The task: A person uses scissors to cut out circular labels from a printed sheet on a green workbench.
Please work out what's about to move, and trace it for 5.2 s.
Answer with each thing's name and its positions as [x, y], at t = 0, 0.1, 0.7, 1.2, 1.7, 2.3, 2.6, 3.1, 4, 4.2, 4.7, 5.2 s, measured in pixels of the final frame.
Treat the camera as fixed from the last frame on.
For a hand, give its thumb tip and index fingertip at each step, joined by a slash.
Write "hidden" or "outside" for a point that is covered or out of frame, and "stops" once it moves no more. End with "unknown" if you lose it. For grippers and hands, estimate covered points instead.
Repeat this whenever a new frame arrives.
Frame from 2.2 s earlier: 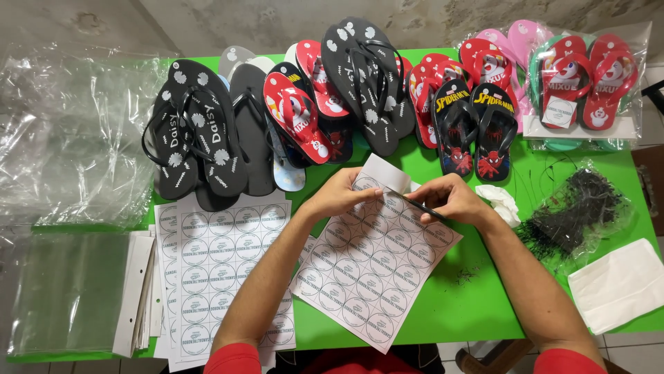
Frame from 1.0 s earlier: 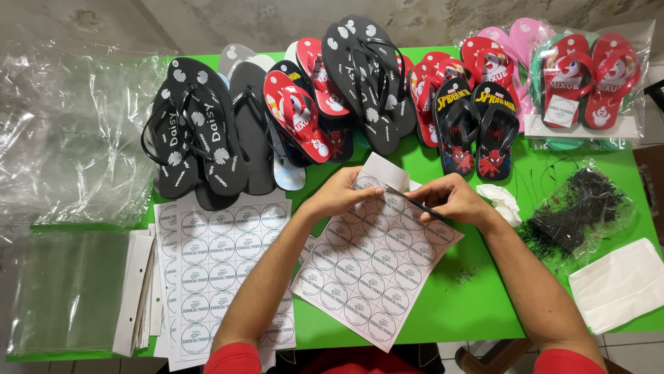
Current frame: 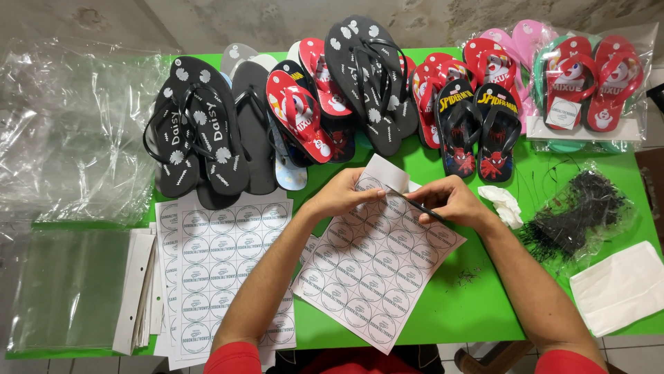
left hand: [386, 194]/[381, 193] [386, 192]/[381, 192] [386, 193]/[379, 193] [386, 193]/[380, 193] [387, 194]/[380, 194] [388, 194]/[381, 194] [387, 194]/[379, 196] [384, 191]/[378, 196] [386, 193]/[379, 197] [385, 193]/[380, 197] [383, 191]/[375, 201] [385, 194]/[373, 206]

